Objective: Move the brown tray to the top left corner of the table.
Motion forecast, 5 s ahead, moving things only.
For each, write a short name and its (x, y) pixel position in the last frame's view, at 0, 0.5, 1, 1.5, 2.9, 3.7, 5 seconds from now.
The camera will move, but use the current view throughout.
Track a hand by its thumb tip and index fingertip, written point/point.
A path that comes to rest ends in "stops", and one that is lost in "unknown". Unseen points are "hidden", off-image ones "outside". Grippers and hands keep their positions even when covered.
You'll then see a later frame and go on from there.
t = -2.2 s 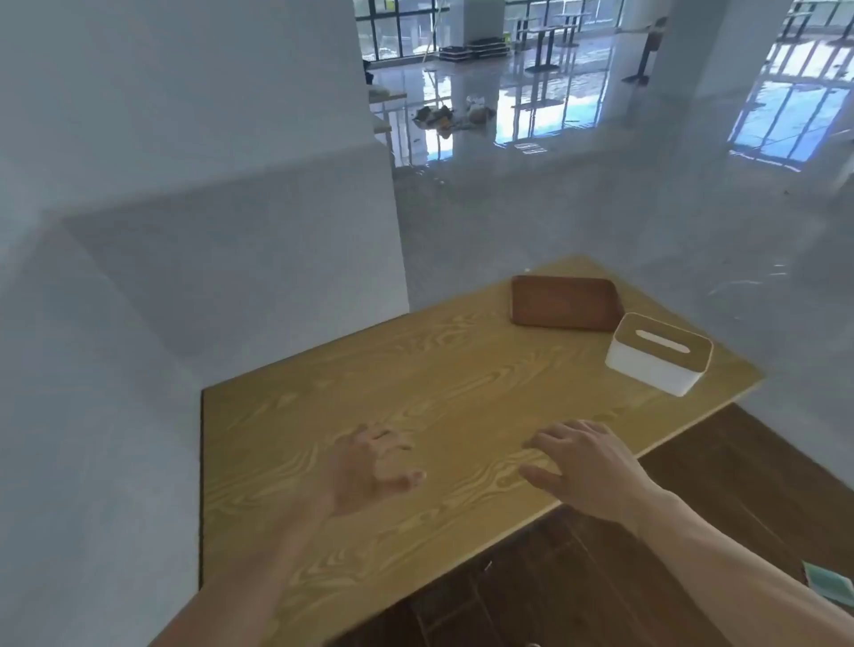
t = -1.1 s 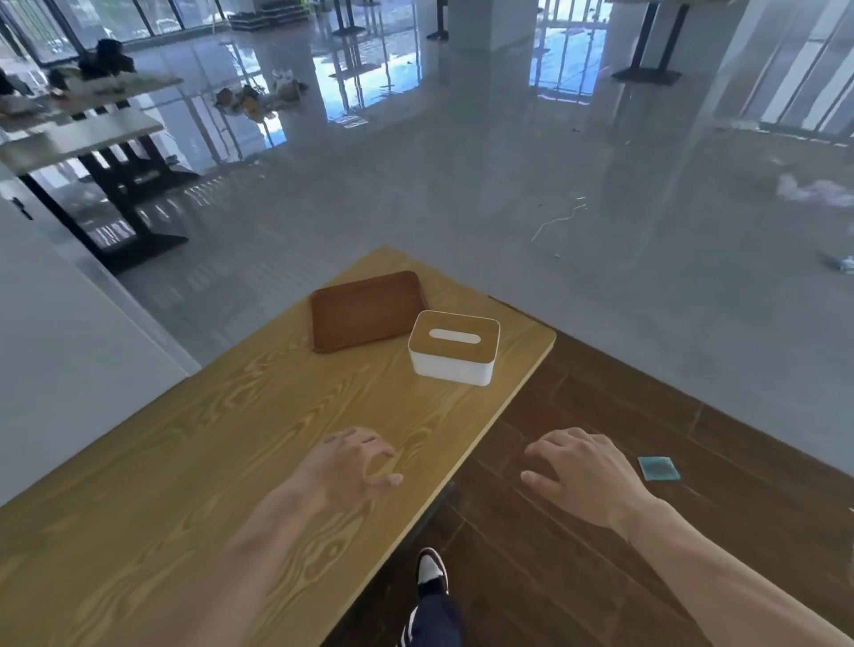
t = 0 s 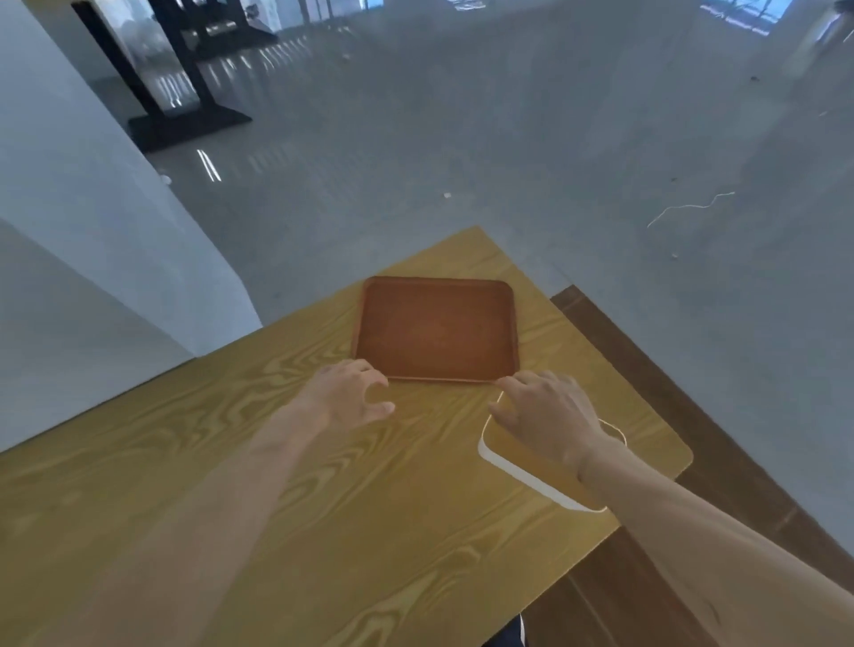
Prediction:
brown rectangular tray: (436, 330) (441, 329) (433, 319) (419, 311) (66, 604) (117, 510) (144, 468)
left hand: (393, 403)/(385, 384) (357, 334)/(342, 325) (354, 340)/(350, 330) (342, 364)/(331, 345) outside outside (38, 534)/(27, 512)
right hand: (491, 400)/(498, 389) (510, 366)/(522, 377) (510, 352)/(521, 356) (505, 333)/(511, 317) (225, 592)/(246, 547) (231, 532)/(256, 495) (217, 492)/(245, 474)

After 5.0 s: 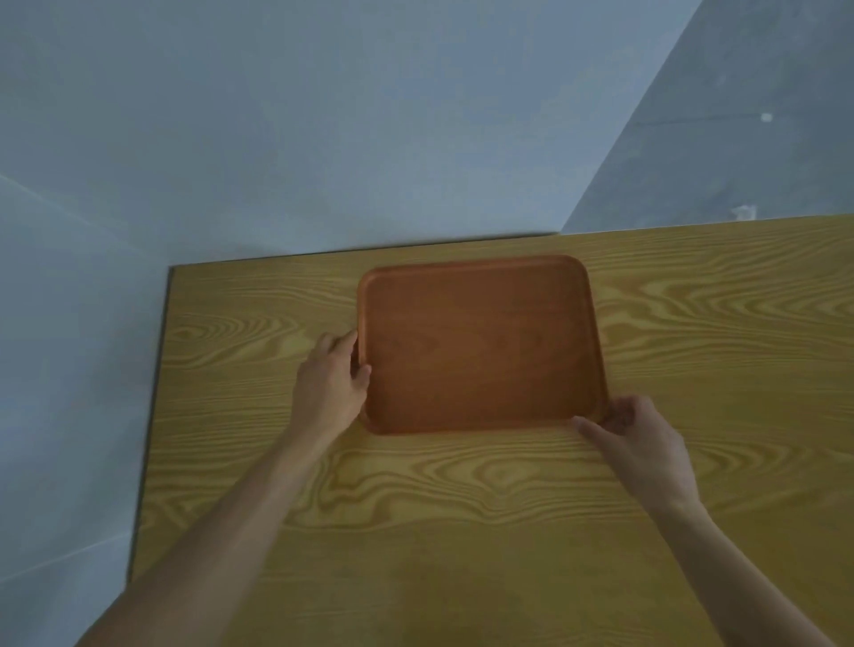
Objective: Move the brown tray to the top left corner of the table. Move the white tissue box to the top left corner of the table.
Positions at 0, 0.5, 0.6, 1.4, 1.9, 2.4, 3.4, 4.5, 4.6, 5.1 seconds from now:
brown rectangular tray: (482, 344) (477, 345) (477, 346) (477, 316) (475, 307) stops
left hand: (369, 362)/(356, 331) (392, 430)/(350, 370) (392, 435)/(349, 372) (394, 407)/(349, 343) (397, 414)/(344, 368) (446, 535)/(418, 490) outside outside outside outside
right hand: (573, 419)/(603, 411) (563, 430)/(609, 362) (565, 427)/(609, 362) (564, 389)/(606, 327) (579, 407)/(624, 342) (660, 539)/(658, 490) outside outside outside outside

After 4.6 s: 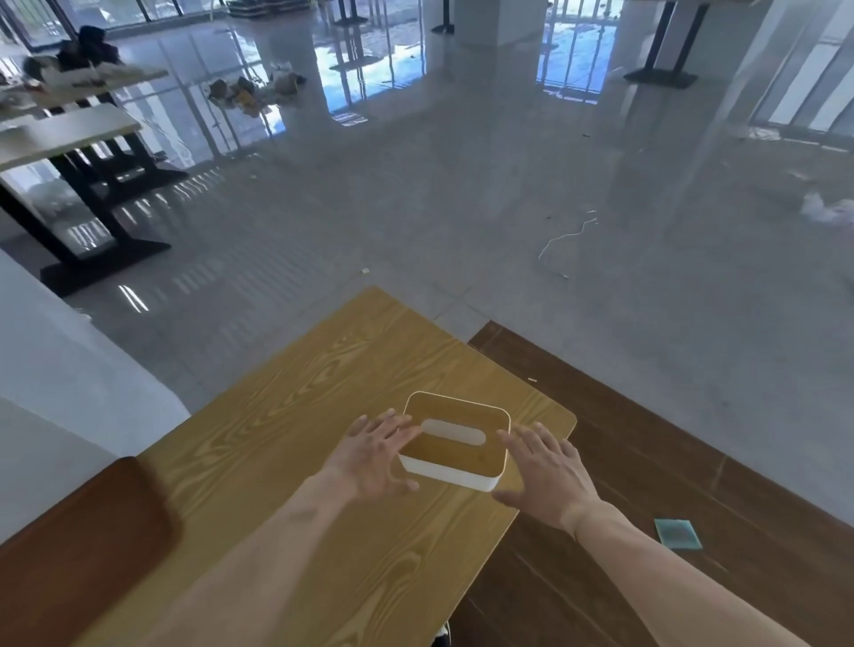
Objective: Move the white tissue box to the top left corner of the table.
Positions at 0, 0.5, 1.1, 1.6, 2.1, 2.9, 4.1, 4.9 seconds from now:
white tissue box with wooden lid: (454, 439) (458, 443) (458, 442) (457, 448) (435, 494) outside outside outside
left hand: (419, 482)/(416, 421) (428, 470)/(438, 390) (427, 467)/(438, 389) (428, 485)/(434, 398) (418, 567)/(397, 455) outside outside outside
right hand: (491, 487)/(500, 423) (471, 490)/(494, 405) (462, 475)/(487, 396) (471, 489)/(484, 396) (469, 565)/(457, 441) outside outside outside

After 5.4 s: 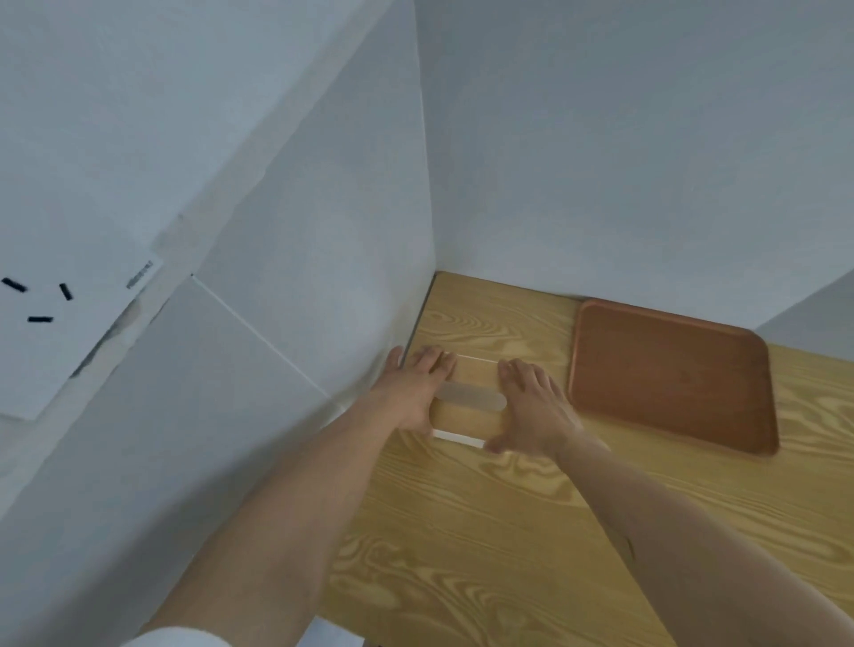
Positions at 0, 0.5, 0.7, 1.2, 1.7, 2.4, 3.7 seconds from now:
white tissue box with wooden lid: (467, 399) (465, 392) (466, 393) (465, 392) (465, 364) (468, 312) (471, 276)
left hand: (429, 436)/(450, 349) (436, 426)/(440, 345) (447, 448)/(438, 377) (439, 476)/(434, 408) (450, 440)/(438, 374) (454, 371)/(444, 317) (458, 326)/(447, 280)
right hand: (482, 444)/(503, 355) (473, 442)/(503, 359) (477, 457)/(502, 396) (478, 481)/(492, 425) (478, 436)/(491, 387) (482, 371)/(487, 331) (489, 338)/(496, 295)

